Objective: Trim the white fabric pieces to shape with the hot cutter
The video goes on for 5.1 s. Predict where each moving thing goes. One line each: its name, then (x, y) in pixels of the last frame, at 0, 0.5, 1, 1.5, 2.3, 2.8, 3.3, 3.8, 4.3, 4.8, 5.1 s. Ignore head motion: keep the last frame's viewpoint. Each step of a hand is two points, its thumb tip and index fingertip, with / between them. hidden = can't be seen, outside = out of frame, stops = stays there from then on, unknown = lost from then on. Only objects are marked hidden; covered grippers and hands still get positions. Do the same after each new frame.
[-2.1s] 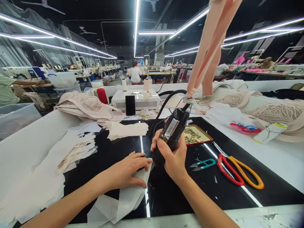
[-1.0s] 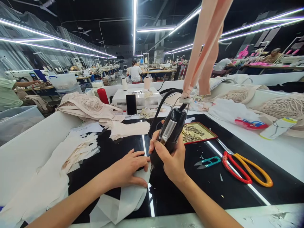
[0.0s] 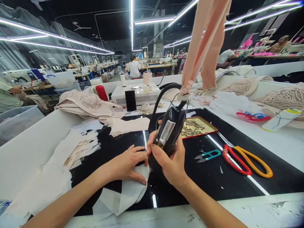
black handheld hot cutter: (167, 136) (168, 137) (169, 136) (176, 133) (183, 148) (174, 146) (159, 124) (158, 124) (161, 128) (169, 128) (167, 130)
white fabric piece: (128, 192) (128, 193) (128, 192) (142, 176) (133, 188) (132, 190) (131, 190) (131, 190) (130, 190) (131, 190) (138, 188)
left hand: (148, 186)/(148, 168) (150, 186)/(149, 168) (147, 185)/(148, 167) (129, 186)/(143, 186) (144, 167)/(144, 169) (142, 168)/(143, 171) (141, 168)/(143, 171) (141, 168)/(143, 171) (141, 167)/(143, 171) (143, 171)/(145, 171) (146, 178)/(146, 179)
right hand: (147, 143)/(158, 131) (149, 145)/(157, 135) (150, 145)/(159, 136) (156, 141)/(165, 131) (165, 158)/(171, 136) (164, 152)/(170, 128) (146, 129)/(155, 115) (144, 130)/(153, 116) (146, 134)/(155, 120) (153, 134)/(162, 121) (150, 136)/(161, 121)

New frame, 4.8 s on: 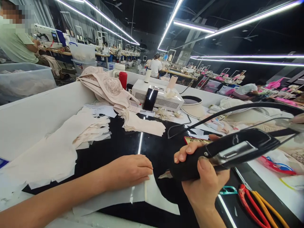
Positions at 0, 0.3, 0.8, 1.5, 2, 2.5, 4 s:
black handheld hot cutter: (223, 153) (212, 153) (204, 154) (250, 184) (240, 187) (240, 186) (211, 160)
white fabric piece: (133, 194) (140, 194) (141, 193) (151, 194) (152, 194) (126, 172) (121, 174)
left hand: (151, 179)/(152, 179) (152, 187)/(150, 187) (151, 186)/(152, 185) (154, 191)/(156, 191) (153, 192)/(154, 195) (147, 206)/(153, 197) (152, 213)/(160, 199)
right hand: (197, 152)/(209, 140) (192, 153)/(205, 139) (184, 154)/(197, 140) (226, 187)/(236, 167) (221, 194)/(238, 174) (223, 196)/(240, 177) (192, 165)/(203, 155)

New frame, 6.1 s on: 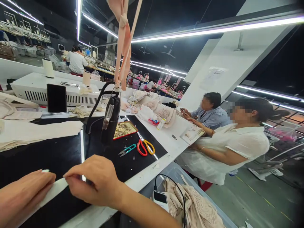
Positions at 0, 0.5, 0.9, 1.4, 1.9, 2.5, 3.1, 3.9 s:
white fabric piece: (55, 189) (19, 192) outside (25, 140) (46, 135) stops

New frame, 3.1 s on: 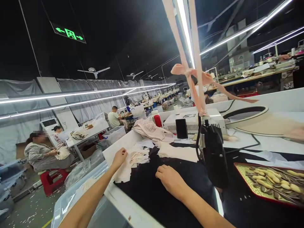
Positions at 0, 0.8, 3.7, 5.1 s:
white fabric piece: (123, 168) (145, 174) (165, 182) (166, 186)
left hand: (131, 150)/(128, 149) (145, 157)/(143, 162) (163, 198)/(166, 194) (167, 204)/(171, 200)
right hand: (156, 179)/(157, 179) (148, 164)/(145, 164) (173, 171)/(168, 166) unknown

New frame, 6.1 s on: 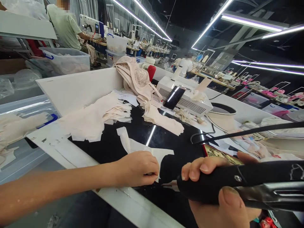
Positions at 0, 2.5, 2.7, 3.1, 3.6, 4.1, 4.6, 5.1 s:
black handheld hot cutter: (242, 185) (238, 187) (240, 185) (243, 180) (243, 180) (242, 178) (242, 175) (259, 160)
white fabric piece: (147, 152) (146, 153) (146, 152) (145, 152) (145, 152) (145, 151) (147, 153) (145, 170)
left hand: (155, 176)/(154, 180) (156, 176)/(155, 181) (156, 176)/(155, 180) (157, 177)/(156, 180) (156, 178)/(156, 181) (155, 180)/(158, 181) (152, 181)/(159, 176) (146, 203)/(153, 200)
right hand: (226, 179)/(243, 155) (216, 178)/(235, 157) (217, 177)/(229, 156) (214, 169)/(233, 153) (212, 169)/(229, 154) (209, 166)/(228, 152) (208, 170)/(228, 154) (225, 154)/(236, 148)

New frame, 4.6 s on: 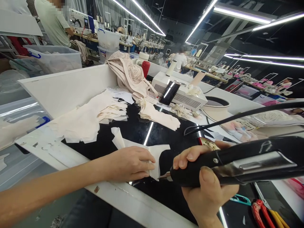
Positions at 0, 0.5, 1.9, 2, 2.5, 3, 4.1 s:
black handheld hot cutter: (233, 163) (261, 148) (272, 160) (272, 160) (278, 167) (273, 167) (270, 169)
white fabric piece: (143, 149) (142, 166) (130, 154) stops
left hand: (150, 176)/(156, 170) (144, 197)/(150, 194) (164, 176)/(169, 177) (164, 176)/(169, 177) (164, 176)/(169, 177) (159, 172)/(163, 175) (151, 172)/(157, 181)
right hand: (199, 161)/(218, 144) (216, 145)/(226, 138) (229, 158)/(233, 145) (231, 159)/(233, 146) (234, 164)/(235, 150) (228, 163)/(231, 150) (229, 163)/(231, 150)

